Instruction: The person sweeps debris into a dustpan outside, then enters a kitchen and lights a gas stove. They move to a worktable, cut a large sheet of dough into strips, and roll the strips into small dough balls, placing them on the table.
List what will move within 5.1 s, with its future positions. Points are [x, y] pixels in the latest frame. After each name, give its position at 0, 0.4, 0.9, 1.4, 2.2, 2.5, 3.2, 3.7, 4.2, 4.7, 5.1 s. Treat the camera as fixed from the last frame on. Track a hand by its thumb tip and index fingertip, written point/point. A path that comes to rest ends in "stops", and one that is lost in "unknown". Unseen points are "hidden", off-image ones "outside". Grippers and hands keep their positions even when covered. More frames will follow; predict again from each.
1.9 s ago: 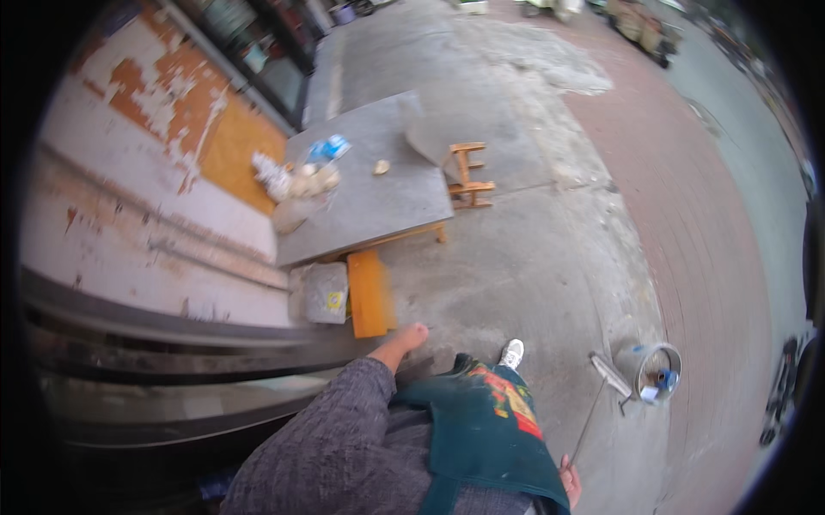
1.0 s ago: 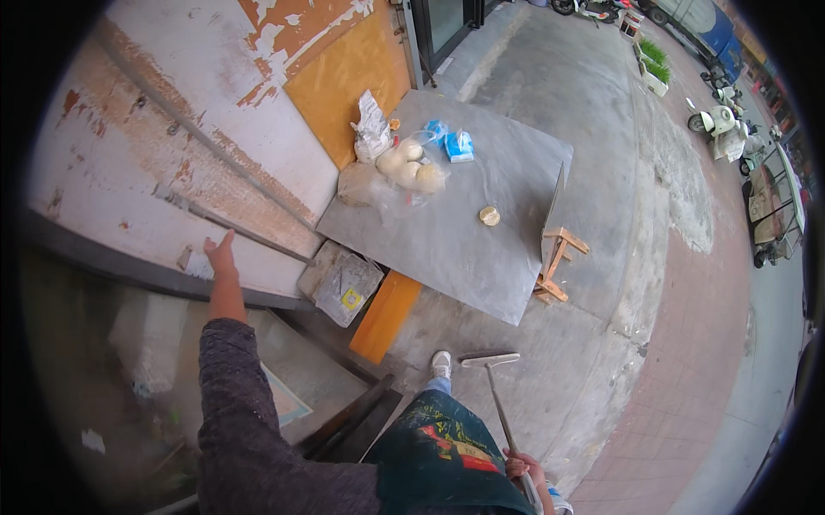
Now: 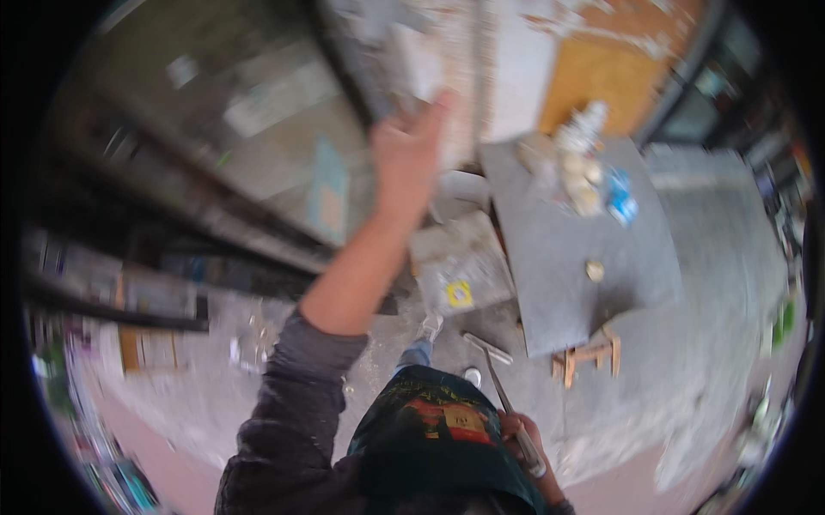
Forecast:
broom with metal handle: [494, 373] [486, 402] [416, 396] [292, 342] [218, 349] [223, 318] [228, 364] [230, 339] [211, 390] [206, 364] [212, 411]
long-handled dustpan: [458, 261] [447, 349] [315, 377] [262, 432] [275, 420] [274, 393] [271, 388] [268, 397] [268, 398] [273, 410] [273, 410]
crumpled clear plastic bag: hidden [234, 340] [234, 340] [234, 340] [234, 340] [234, 340] [234, 340] [234, 340] [234, 340] [235, 347] [243, 371]
small clear plastic scrap: hidden [286, 333] [286, 333] [286, 333] [286, 333] [286, 333] [260, 352] [246, 374] stops
left hand: [445, 99]/[440, 130] [268, 279]/[286, 298] [192, 472]/[206, 469] [195, 511]/[200, 508] [199, 467]/[209, 467] [207, 417]/[215, 419] [206, 400]/[212, 405] [204, 412]/[209, 418] [205, 415]/[211, 421] [212, 440]/[218, 441] [212, 441]/[218, 444]
right hand: [513, 411]/[504, 409] [517, 422]/[510, 429] [468, 439]/[468, 439] [353, 392]/[353, 370] [232, 372]/[232, 370] [243, 346]/[241, 330] [240, 387]/[243, 373] [244, 371]/[246, 355] [222, 418]/[231, 407] [219, 375]/[216, 364] [224, 426]/[227, 415]

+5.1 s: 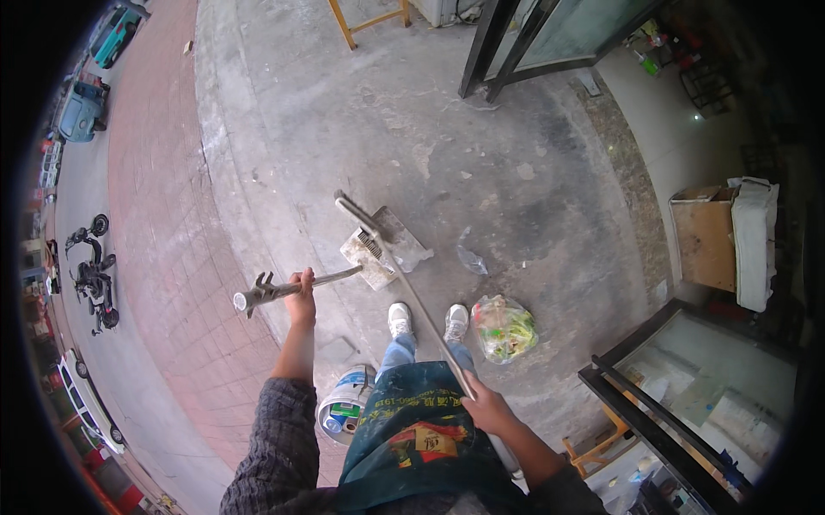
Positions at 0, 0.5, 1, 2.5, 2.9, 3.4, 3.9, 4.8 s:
broom with metal handle: [402, 277] [497, 259] [471, 290] [360, 241] [384, 318] [498, 359] [485, 459] [587, 459]
long-handled dustpan: [380, 251] [369, 257] [359, 257] [295, 285] [321, 296] [428, 320] [466, 387] [520, 415]
crumpled clear plastic bag: [427, 194] [390, 234] [380, 242] [311, 257] [342, 281] [414, 262] [452, 295] [481, 301]
left hand: [307, 270]/[311, 281] [307, 269]/[305, 283] [305, 273]/[302, 279] [252, 320]/[263, 325] [261, 341]/[269, 345] [283, 326]/[289, 329] [310, 351]/[317, 344] [412, 476]/[406, 451]
right hand: [464, 400]/[469, 370] [493, 358]/[502, 330] [493, 437]/[506, 411] [389, 301]/[386, 279] [447, 424]/[448, 398] [466, 505]/[485, 488] outside [599, 512]/[598, 508]

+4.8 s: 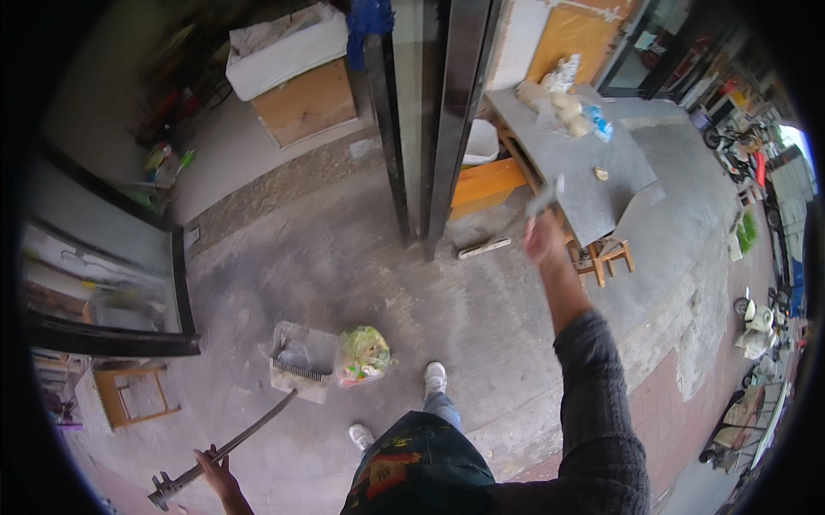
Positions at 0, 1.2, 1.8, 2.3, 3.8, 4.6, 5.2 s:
broom with metal handle: [505, 229] [441, 192] stops
long-handled dustpan: [302, 366] [282, 405] [288, 389] [353, 350] [445, 305] [539, 329] [564, 322]
plastic bag of vegetable scraps: [362, 355] [362, 353] [357, 355] [487, 396] [504, 289] stops
crumpled clear plastic bag: [295, 355] [277, 400] [283, 384] [355, 343] [446, 301] [543, 322] [566, 311]
left hand: [194, 453]/[205, 451] [200, 487]/[212, 489] [189, 470]/[197, 468] [221, 353]/[219, 349] [305, 263]/[300, 279] [477, 315]/[472, 320] [493, 299]/[498, 288]
right hand: [551, 210]/[539, 215] [366, 363]/[380, 358] [377, 367]/[377, 365] [466, 428]/[461, 428] [519, 326]/[517, 326] [457, 340]/[472, 327] [557, 377]/[558, 375]

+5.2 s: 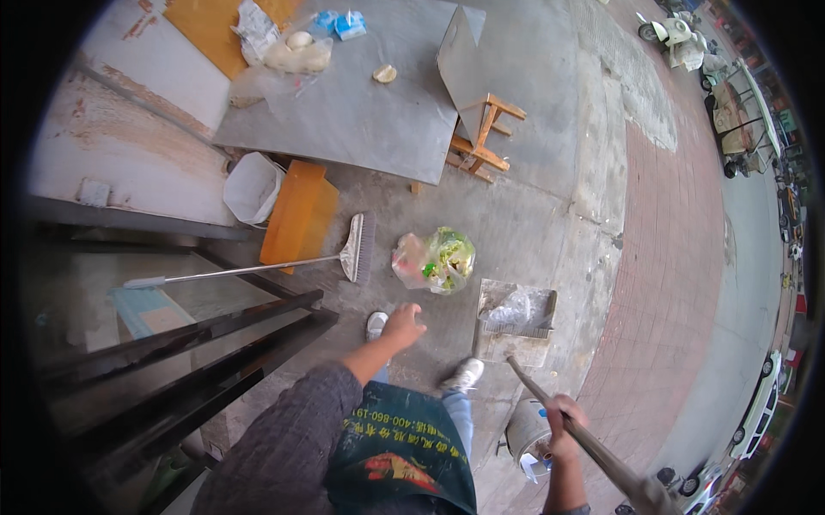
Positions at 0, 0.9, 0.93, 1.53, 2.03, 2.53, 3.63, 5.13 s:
long-handled dustpan: [516, 327] [440, 286] [436, 283] [421, 272] [405, 264] [386, 251] [403, 281] [175, 256]
crumpled clear plastic bag: [508, 310] [425, 286] [421, 284] [413, 261] [399, 251] [378, 234] hidden hidden
left hand: [426, 330]/[420, 310] [395, 270]/[393, 264] [395, 271]/[393, 265] [390, 293]/[391, 296] [396, 278]/[400, 280] [398, 279]/[403, 284] [403, 278]/[401, 281] [275, 437]/[278, 432]
right hand: [551, 407]/[551, 406] [540, 384]/[543, 390] [534, 374]/[537, 380] [548, 242]/[544, 263] [512, 199]/[509, 223] [446, 160]/[450, 180] [519, 187]/[518, 216] [108, 193]/[113, 179]

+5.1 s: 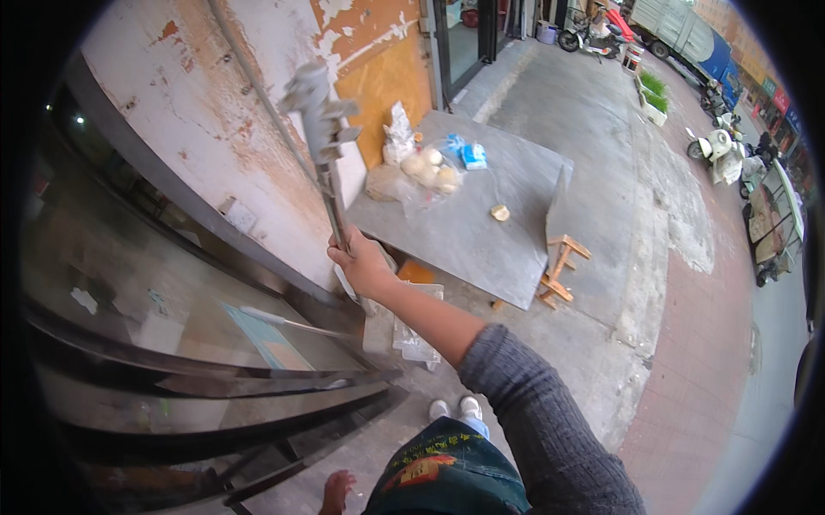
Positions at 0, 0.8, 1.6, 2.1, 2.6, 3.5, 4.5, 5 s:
long-handled dustpan: [397, 324] [342, 255] hidden hidden hidden hidden hidden hidden
left hand: [345, 477]/[346, 474] [342, 481]/[348, 480] outside outside outside [140, 404]/[143, 403] [126, 304]/[128, 306] [145, 255]/[148, 259]
right hand: [333, 250]/[338, 241] [312, 243]/[316, 242] [463, 440]/[460, 434] [352, 461]/[353, 458] [197, 422]/[196, 419] [132, 345]/[134, 343] [167, 326]/[169, 327] [167, 255]/[170, 257]

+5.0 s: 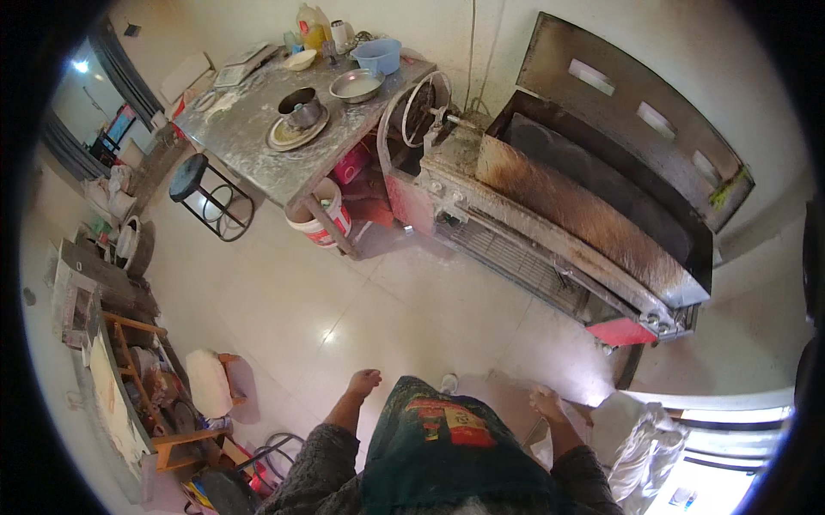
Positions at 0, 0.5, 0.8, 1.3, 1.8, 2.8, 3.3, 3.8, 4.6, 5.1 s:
left hand: [380, 372]/[381, 373] [442, 268]/[440, 269] [465, 264]/[463, 264] [455, 255]/[453, 257] [430, 207]/[425, 211] [430, 204]/[431, 209] [439, 210]/[442, 218] [312, 367]/[312, 365] [190, 300]/[197, 303] [178, 339]/[183, 341]
right hand: [533, 395]/[530, 394] [518, 394]/[514, 393] [494, 372]/[491, 376] [504, 364]/[502, 366] [505, 354]/[500, 357] [503, 350]/[499, 351] [508, 336]/[505, 337] [484, 283]/[486, 279] [241, 242]/[240, 245] [192, 205]/[194, 205]

